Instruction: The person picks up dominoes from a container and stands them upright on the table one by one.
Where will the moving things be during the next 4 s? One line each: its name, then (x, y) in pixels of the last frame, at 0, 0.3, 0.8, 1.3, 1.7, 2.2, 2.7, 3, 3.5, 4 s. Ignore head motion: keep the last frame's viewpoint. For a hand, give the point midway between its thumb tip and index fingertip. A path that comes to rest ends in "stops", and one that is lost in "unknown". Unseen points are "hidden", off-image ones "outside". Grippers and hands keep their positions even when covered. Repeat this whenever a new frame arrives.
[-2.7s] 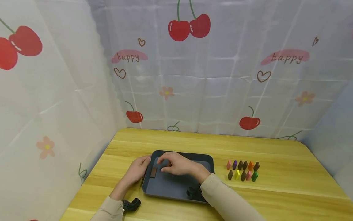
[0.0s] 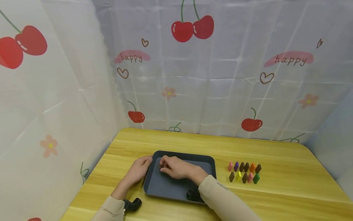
dark brown domino: (162, 167) (163, 165) (169, 164) (180, 165) (189, 166) (200, 168) (221, 171) (237, 170) (259, 171) (266, 175)
right hand: (162, 169) (163, 166) (169, 165) (181, 167) (189, 168) (202, 168) (222, 170) (240, 169) (262, 170) (269, 173)

